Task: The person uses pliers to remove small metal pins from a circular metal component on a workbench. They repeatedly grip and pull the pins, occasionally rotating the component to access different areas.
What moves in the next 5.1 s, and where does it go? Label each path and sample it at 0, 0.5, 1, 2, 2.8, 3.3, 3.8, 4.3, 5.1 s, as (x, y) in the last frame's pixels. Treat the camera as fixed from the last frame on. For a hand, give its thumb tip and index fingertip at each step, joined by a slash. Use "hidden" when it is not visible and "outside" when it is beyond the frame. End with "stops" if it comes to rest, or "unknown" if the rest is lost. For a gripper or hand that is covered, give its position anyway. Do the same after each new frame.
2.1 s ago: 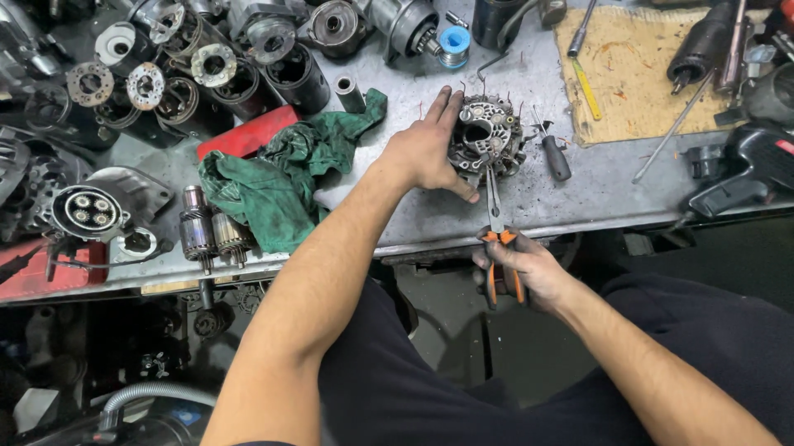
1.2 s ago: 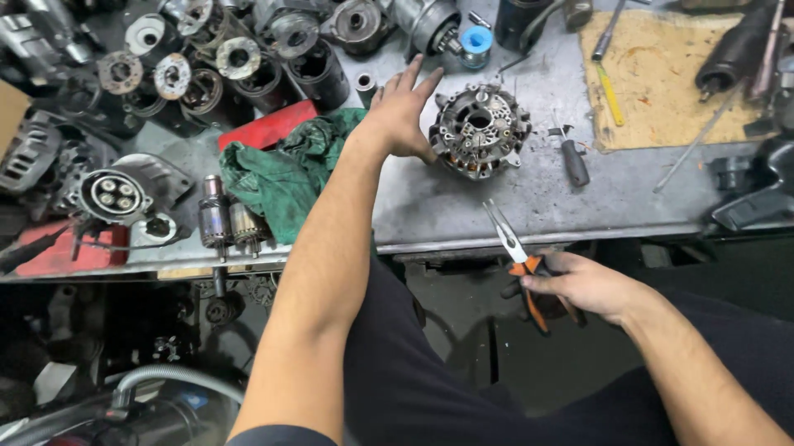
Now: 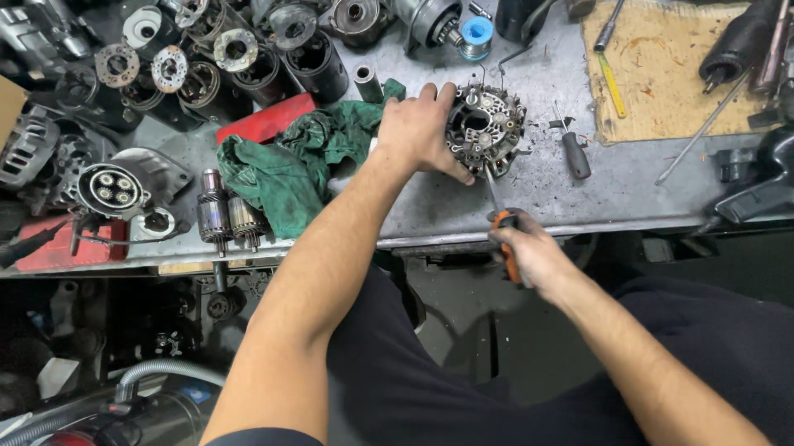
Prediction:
orange-handled needle-nose pliers: (502, 217) (499, 222) (548, 227) (521, 167) (626, 145) (604, 159) (584, 157) (521, 161) (518, 163)
circular metal alternator housing: (483, 130) (483, 127) (485, 134) (486, 139) (480, 133) (477, 141) (474, 140) stops
left hand: (463, 184)/(444, 91) (465, 181)/(443, 101) (460, 183)/(473, 83) (476, 109)/(453, 113) (489, 187)/(434, 91) (465, 168)/(450, 80) (479, 132)/(465, 135) (397, 96)/(380, 81) (411, 114)/(404, 100)
right hand: (499, 235)/(492, 223) (494, 237)/(494, 225) (538, 242)/(537, 247) (539, 190)/(534, 161) (622, 165)/(638, 139) (602, 182)/(618, 157) (585, 182)/(595, 156) (533, 183)/(533, 154) (529, 176)/(527, 151)

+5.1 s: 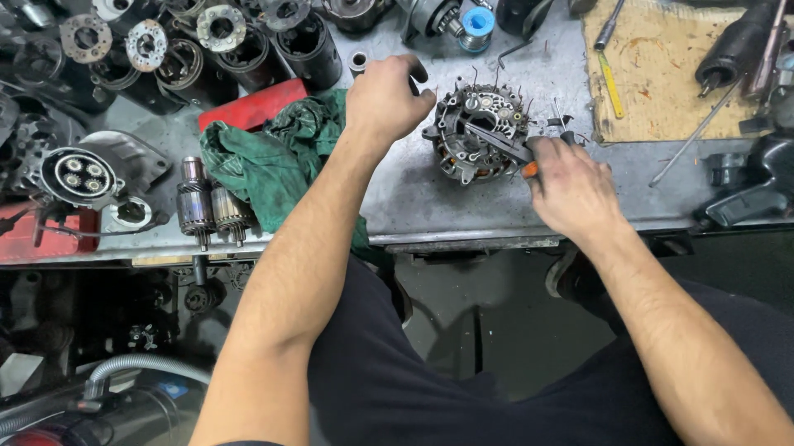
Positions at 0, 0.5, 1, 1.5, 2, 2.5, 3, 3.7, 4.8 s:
orange-handled needle-nose pliers: (530, 160) (607, 130) (547, 141) (535, 155) (572, 129) (584, 142) (565, 147) (564, 141) (525, 143)
circular metal alternator housing: (480, 133) (480, 131) (486, 137) (485, 137) (484, 137) (479, 141) (469, 148) stops
left hand: (423, 101)/(416, 85) (473, 172)/(426, 104) (457, 185)/(443, 92) (446, 183)/(449, 85) (447, 184)/(449, 85) (437, 163)/(457, 86) (496, 135)/(486, 141) (424, 73)/(400, 61) (432, 111)/(424, 99)
right hand: (541, 174)/(541, 148) (594, 149)/(609, 117) (562, 164)/(554, 127) (547, 168)/(549, 147) (569, 157)/(567, 111) (578, 168)/(585, 136) (560, 174)/(572, 139) (563, 155)/(572, 121) (546, 155)/(541, 133)

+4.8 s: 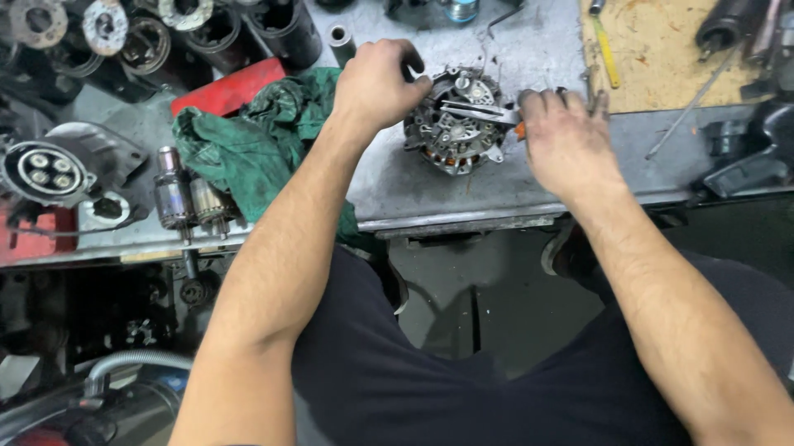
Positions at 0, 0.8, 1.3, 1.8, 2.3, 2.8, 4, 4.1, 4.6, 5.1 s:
orange-handled needle-nose pliers: (519, 119) (629, 83) (592, 103) (548, 123) (516, 128) (514, 130) (535, 108) (525, 116) (516, 123) (582, 87)
circular metal alternator housing: (458, 121) (471, 119) (477, 116) (463, 118) stops
left hand: (419, 86)/(410, 74) (475, 177)/(412, 110) (466, 171)/(433, 67) (408, 160)/(449, 62) (407, 164)/(447, 64) (407, 161)/(447, 63) (408, 163)/(453, 74) stops
right hand: (540, 131)/(535, 107) (603, 97)/(607, 93) (577, 122)/(590, 100) (552, 144)/(556, 105) (528, 145)/(527, 113) (537, 144)/(527, 119) (551, 125)/(542, 89) (540, 128)/(532, 97) (542, 140)/(531, 116) (553, 107)/(560, 84)

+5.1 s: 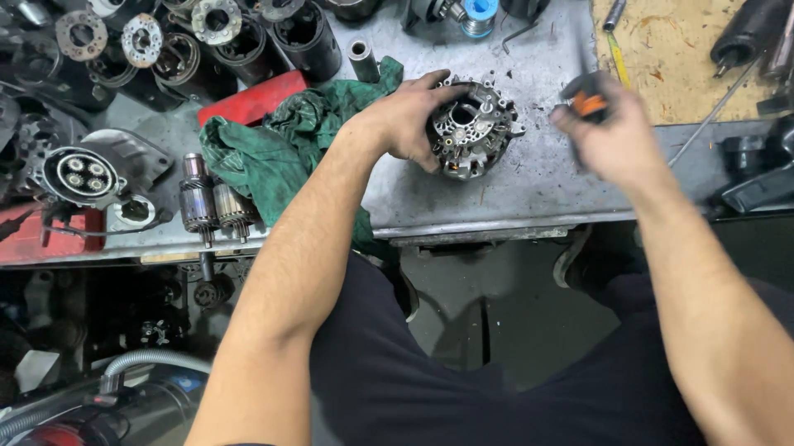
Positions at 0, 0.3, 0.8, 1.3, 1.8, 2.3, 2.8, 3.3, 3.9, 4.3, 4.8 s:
orange-handled needle-nose pliers: (589, 99) (617, 101) (531, 133) (523, 137) (521, 142) (533, 128) (674, 64) (552, 132) (527, 134) (527, 133) (617, 109)
circular metal alternator housing: (471, 129) (466, 128) (466, 130) (466, 131) (465, 133) (461, 135) (457, 130) (457, 130) (453, 130) (454, 129) (457, 124)
left hand: (420, 172)/(466, 88) (416, 171)/(465, 91) (417, 170)/(464, 99) (416, 171)/(461, 96) (419, 172)/(459, 98) (494, 113)/(487, 88) (541, 97)/(539, 87) (438, 76)/(430, 70) (434, 92)/(432, 83) (433, 88)/(432, 81) (447, 132)/(437, 77)
right hand: (560, 118)/(568, 97) (595, 115)/(614, 105) (550, 147)/(548, 111) (543, 150)/(541, 125) (537, 156)/(541, 134) (546, 152)/(544, 127) (673, 77)/(657, 54) (568, 149)/(563, 107) (549, 145)/(553, 124) (557, 139)/(552, 130) (607, 131)/(620, 121)

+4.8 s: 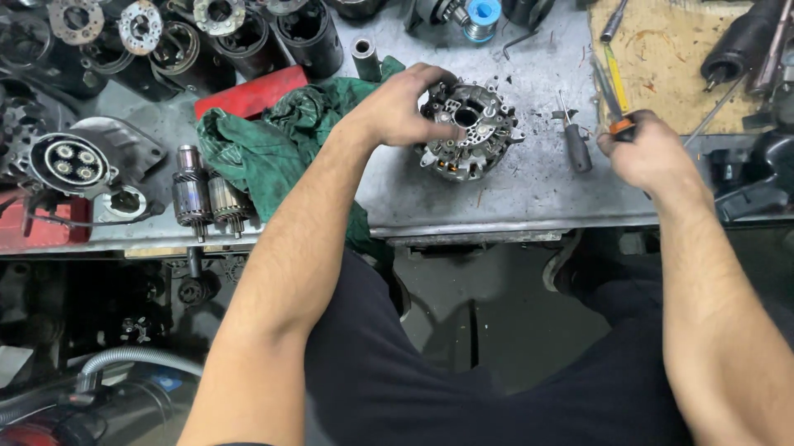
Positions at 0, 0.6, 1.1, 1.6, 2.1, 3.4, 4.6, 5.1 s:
orange-handled needle-nose pliers: (619, 123) (539, 148) (514, 158) (510, 158) (642, 123) (538, 150) (593, 169) (594, 171)
circular metal alternator housing: (466, 130) (464, 135) (469, 135) (468, 133) (479, 131) (492, 131) (504, 131) (501, 131)
left hand: (454, 137)/(446, 83) (423, 180)/(456, 84) (427, 178)/(454, 64) (428, 178)/(455, 68) (454, 187)/(469, 65) (466, 152)/(447, 106) (480, 182)/(493, 96) (478, 181)/(486, 105)
right hand: (609, 143)/(621, 134) (560, 175)/(565, 146) (526, 174)/(538, 138) (535, 166)/(527, 156) (627, 145)/(652, 132) (562, 174)/(557, 152) (609, 190)/(613, 172) (616, 194)/(612, 163)

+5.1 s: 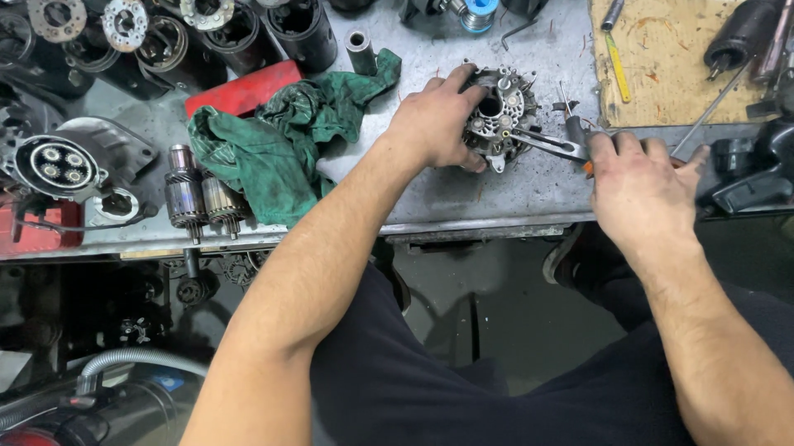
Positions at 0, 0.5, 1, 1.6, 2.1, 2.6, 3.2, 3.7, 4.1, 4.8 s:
orange-handled needle-nose pliers: (588, 156) (592, 146) (570, 134) (576, 147) (582, 145) (570, 151) (569, 150) (567, 155) (572, 164) (574, 168)
left hand: (472, 170)/(478, 92) (464, 169)/(482, 96) (440, 166)/(479, 118) (442, 165)/(477, 118) (441, 165)/(477, 114) stops
right hand: (611, 179)/(606, 147) (608, 166)/(600, 133) (589, 140)/(580, 118) (596, 156)/(576, 141) (607, 155)/(586, 131) (590, 165)/(582, 143) (586, 158)/(573, 137) (585, 169)/(571, 140) (597, 183)/(588, 157) (597, 190)/(594, 161)

